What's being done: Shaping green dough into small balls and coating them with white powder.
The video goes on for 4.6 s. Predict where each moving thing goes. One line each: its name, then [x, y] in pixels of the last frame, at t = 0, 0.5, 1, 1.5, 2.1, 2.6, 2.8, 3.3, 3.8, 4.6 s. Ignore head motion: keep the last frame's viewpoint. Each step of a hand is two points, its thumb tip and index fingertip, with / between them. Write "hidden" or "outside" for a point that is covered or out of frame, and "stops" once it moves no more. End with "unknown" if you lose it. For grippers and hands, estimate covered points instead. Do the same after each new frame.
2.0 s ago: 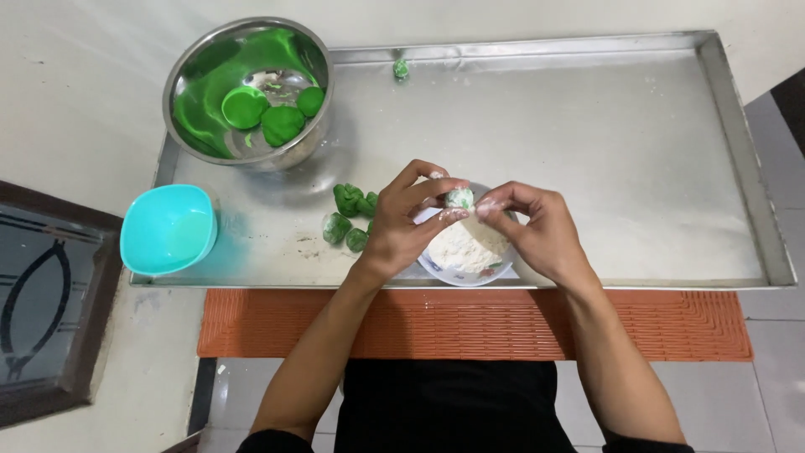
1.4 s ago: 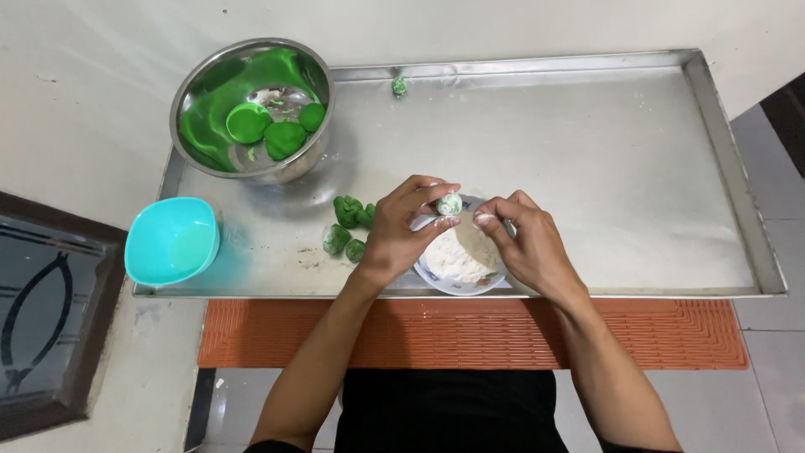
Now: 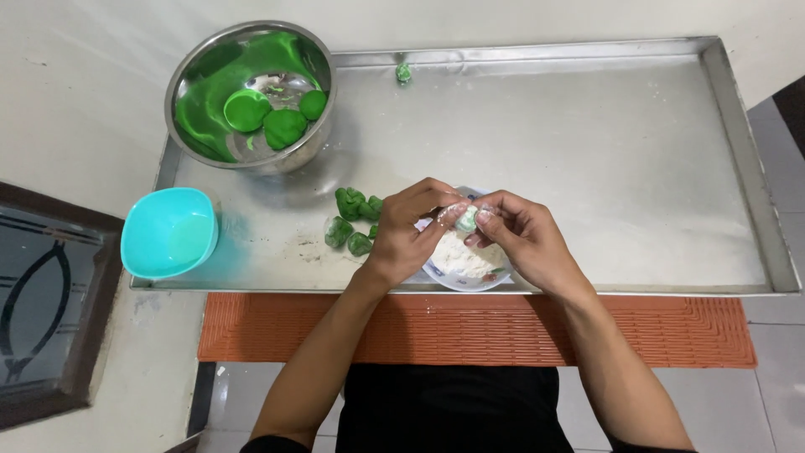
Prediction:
pale powder-coated green dough ball: [468, 220] [475, 216] [484, 207] [479, 211] [478, 215] stops
left hand: [461, 204]/[469, 207] [472, 220]/[481, 208] [454, 202]/[463, 192] [476, 223]/[482, 194] [477, 226]/[482, 205] [472, 218]/[481, 195] [470, 224]/[475, 198] [473, 223]/[485, 201] [472, 224]/[482, 193] [476, 227]/[477, 199]
right hand: [474, 217]/[463, 208] [491, 203]/[472, 204] [500, 193]/[478, 196] [497, 194]/[473, 202] [494, 198]/[478, 208] [492, 205]/[495, 205] [496, 200]/[484, 206] [500, 198]/[481, 205] [494, 204]/[483, 207] [495, 202]/[487, 206]

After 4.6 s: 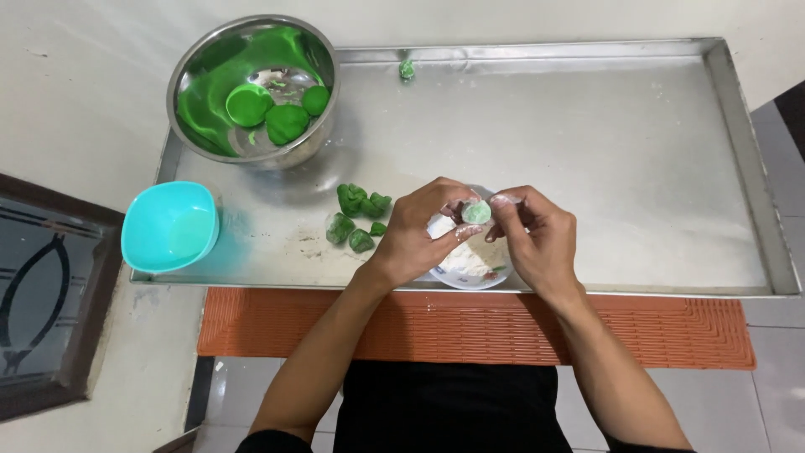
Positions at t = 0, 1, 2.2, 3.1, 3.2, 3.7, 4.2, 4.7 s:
left hand: [480, 224]/[481, 196] [481, 228]/[487, 191] [474, 219]/[478, 210] [471, 211]/[477, 192] [472, 210]/[477, 197] [472, 210]/[476, 186] [465, 207]/[470, 191] [458, 198]/[467, 201]
right hand: [499, 200]/[491, 204] [490, 204]/[469, 202] [484, 218]/[474, 204] [485, 211]/[470, 196] [479, 216]/[470, 196] [481, 217]/[478, 193] [479, 226]/[483, 195] [475, 229]/[479, 203]

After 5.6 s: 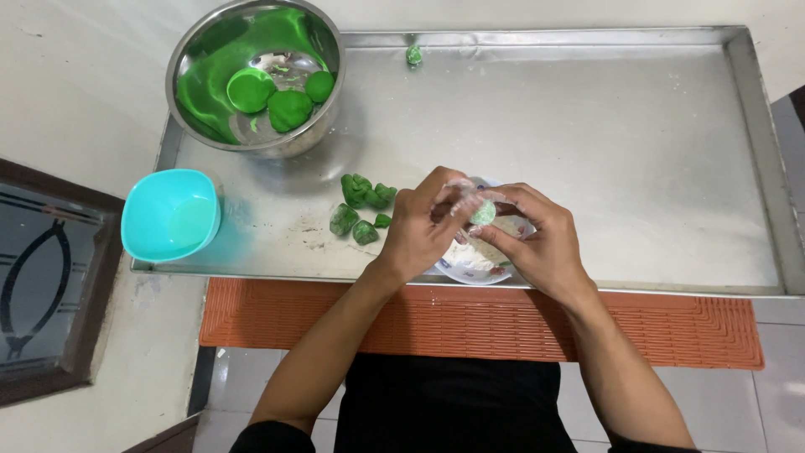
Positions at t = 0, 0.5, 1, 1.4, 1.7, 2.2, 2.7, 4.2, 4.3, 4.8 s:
pale powder-coated green dough ball: [483, 213] [479, 208] [468, 204] [478, 214] [485, 205] [477, 192] [478, 192] [491, 204] stops
left hand: [473, 199]/[472, 190] [485, 206]/[480, 195] [480, 204]/[477, 195] [463, 195]/[474, 202] [473, 199]/[474, 196] [470, 194]/[474, 180] [482, 206]/[482, 178] [492, 218]/[494, 186] stops
right hand: [475, 230]/[482, 195] [479, 227]/[488, 190] [476, 229]/[485, 194] [471, 230]/[484, 200] [480, 218]/[483, 191] [512, 189]/[508, 200] [512, 187]/[494, 202] [498, 193]/[473, 198] [493, 199]/[468, 202] [500, 199]/[480, 212]

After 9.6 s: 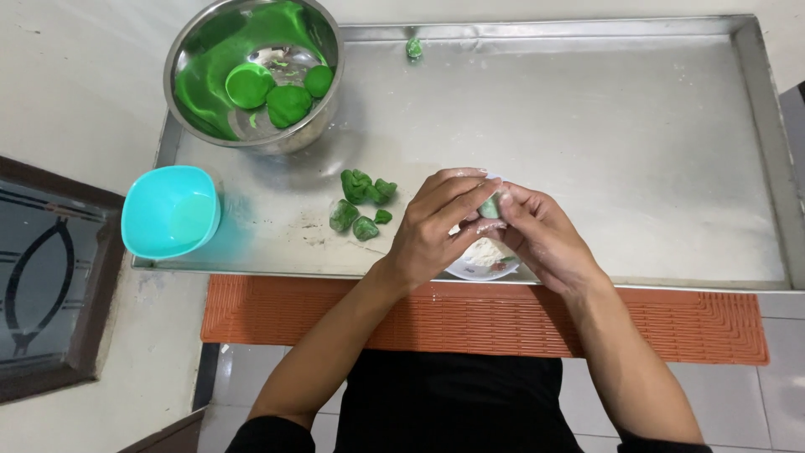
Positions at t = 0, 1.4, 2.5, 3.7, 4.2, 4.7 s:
pale powder-coated green dough ball: [491, 205] [489, 206] [491, 206] [429, 41] stops
left hand: [500, 219]/[499, 183] [501, 222]/[498, 185] [500, 219]/[498, 185] [434, 194]/[440, 178] stops
right hand: [499, 194]/[475, 203] [494, 194]/[475, 207] [509, 191]/[485, 210] [430, 62]/[431, 34] stops

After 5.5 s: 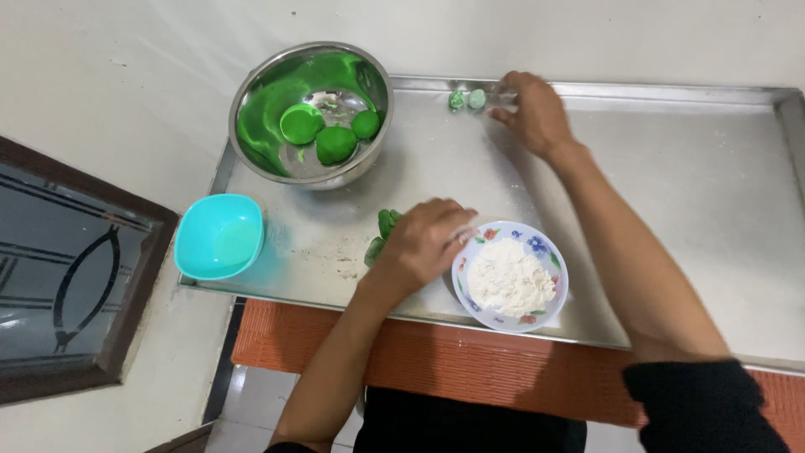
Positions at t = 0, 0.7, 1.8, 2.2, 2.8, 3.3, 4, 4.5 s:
small rough green dough ball: [457, 101] [461, 104] [499, 242] [508, 257] [509, 259] [506, 262] [495, 250] [498, 257]
left hand: [470, 233]/[474, 216] [454, 116]/[463, 94] [503, 254]/[510, 219] [515, 271]/[512, 242] [518, 272]/[517, 247] [516, 277]/[517, 248] [500, 262]/[506, 236] [502, 270]/[508, 242]
right hand: [489, 115]/[498, 97] [534, 231]/[531, 216] [527, 278]/[523, 275] [525, 252]/[515, 249] [522, 252]/[514, 249] [522, 261]/[514, 257] [507, 293]/[514, 291] [521, 260]/[512, 254]

